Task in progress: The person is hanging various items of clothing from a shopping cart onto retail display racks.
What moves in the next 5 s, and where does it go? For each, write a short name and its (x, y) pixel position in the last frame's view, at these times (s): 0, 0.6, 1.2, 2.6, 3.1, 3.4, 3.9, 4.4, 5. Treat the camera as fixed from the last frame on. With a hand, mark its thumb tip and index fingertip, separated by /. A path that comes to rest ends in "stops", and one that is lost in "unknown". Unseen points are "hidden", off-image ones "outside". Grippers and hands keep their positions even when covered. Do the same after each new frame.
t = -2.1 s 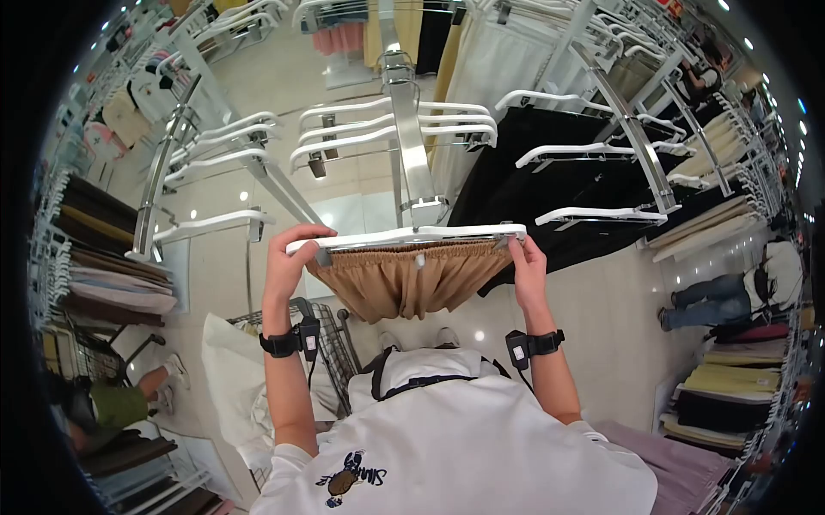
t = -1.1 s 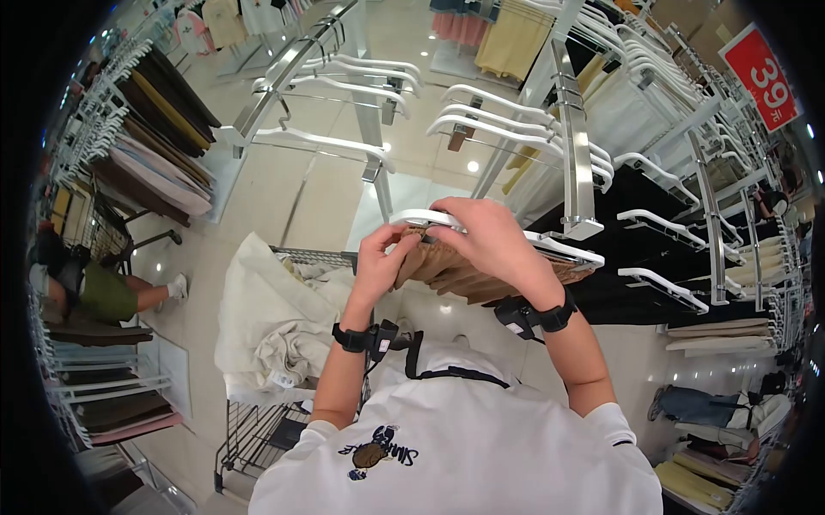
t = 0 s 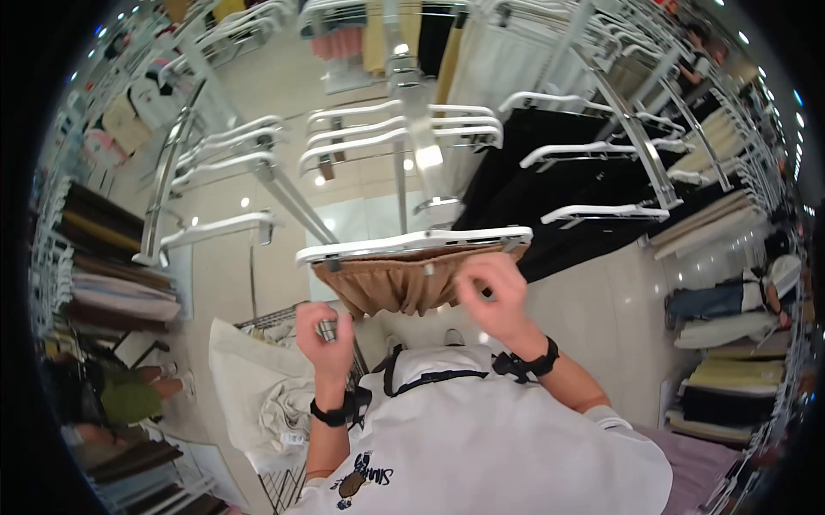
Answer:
brown elastic-waist shorts: (410, 283) (484, 274) (484, 280) (351, 292) (350, 291) (365, 296) (374, 300) (365, 298) (361, 300)
white clip hanger: (419, 239) (428, 242) (431, 242) (387, 237) (385, 235) (396, 239) (404, 242) (400, 239) (386, 242)
left hand: (363, 310)/(354, 300) (527, 250)/(514, 232) (527, 251)/(515, 235) (303, 262)/(299, 255) (293, 258)/(293, 246) (274, 241)/(323, 239) (301, 229)/(341, 239) (297, 263)/(314, 254) (314, 278)/(313, 272)
right hand: (489, 268)/(497, 261) (514, 254)/(512, 252) (508, 262)/(508, 259) (314, 255)/(317, 239) (308, 255)/(312, 233) (311, 268)/(314, 239) (314, 273)/(327, 253) (317, 267)/(324, 246) (311, 270)/(317, 259)

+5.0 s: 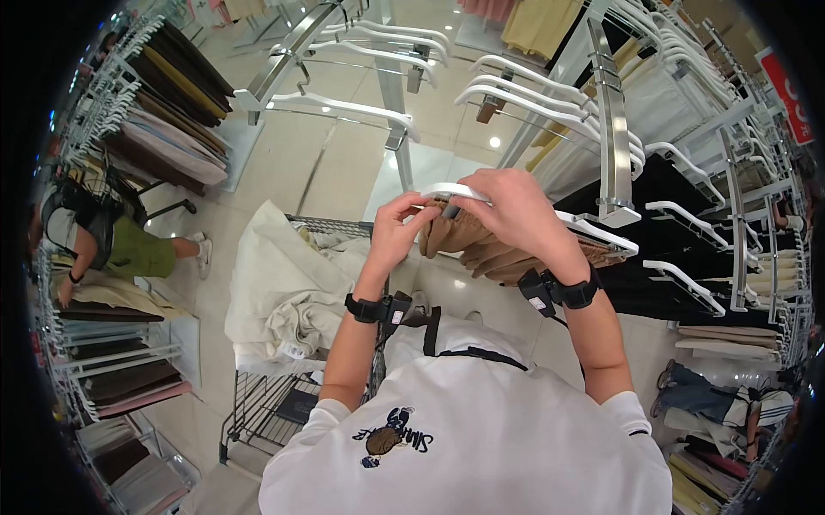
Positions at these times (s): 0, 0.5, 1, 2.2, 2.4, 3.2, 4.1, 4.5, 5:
brown elastic-waist shorts: (490, 254) (485, 250) (543, 249) (520, 252) (523, 248) (578, 260) (591, 293) stops
white clip hanger: (539, 212) (545, 211) (567, 222) (538, 211) (541, 210) (593, 229) (584, 240) stops
left hand: (434, 207)/(434, 201) (432, 196)/(431, 187) (423, 189)/(416, 173) (411, 195)/(402, 177) (413, 189)/(408, 178) (527, 278)/(545, 269) (626, 281)/(622, 263) (630, 284)/(627, 268) (631, 284)/(628, 268)
right hand: (458, 200)/(464, 192) (456, 190)/(462, 175) (541, 286)/(543, 265) (594, 254)/(592, 238) (609, 270)/(618, 251) (613, 300)/(624, 298) (602, 282)/(601, 274) stops

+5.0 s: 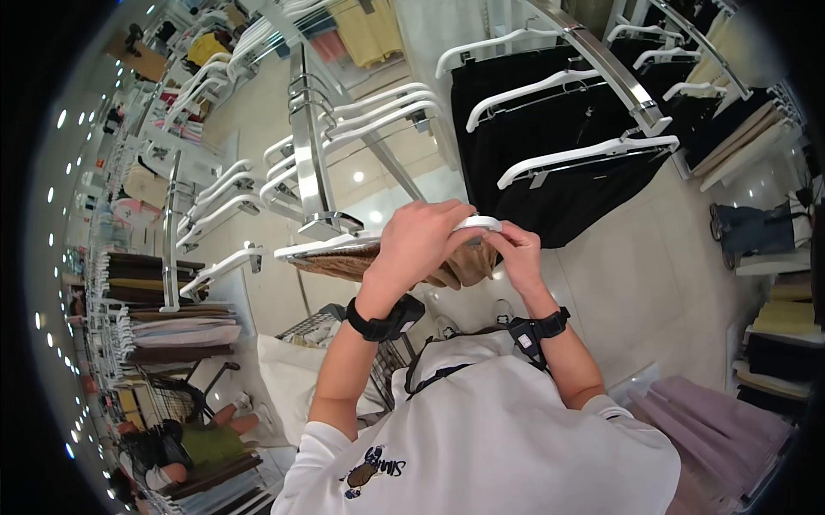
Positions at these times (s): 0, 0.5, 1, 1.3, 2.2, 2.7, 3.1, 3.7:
brown elastic-waist shorts: (438, 270) (333, 281) (334, 301) (325, 299) (404, 260) (380, 263) (366, 252) (431, 254)
white clip hanger: (384, 238) (354, 239) (350, 240) (332, 245) (390, 231) (372, 223) (368, 187) (443, 214)
left hand: (478, 228)/(466, 215) (437, 265)/(429, 247) (306, 268)/(303, 259) (295, 270)/(295, 263) (287, 272)/(279, 260) (301, 247)/(292, 232) (288, 199)/(277, 169) (344, 110)/(338, 104)
right hand: (483, 234)/(479, 225) (506, 240)/(509, 230) (281, 273)/(279, 257) (278, 267)/(284, 255) (515, 258)/(518, 254) (399, 223)/(389, 211) (404, 193)/(403, 180) (479, 235)/(484, 222)

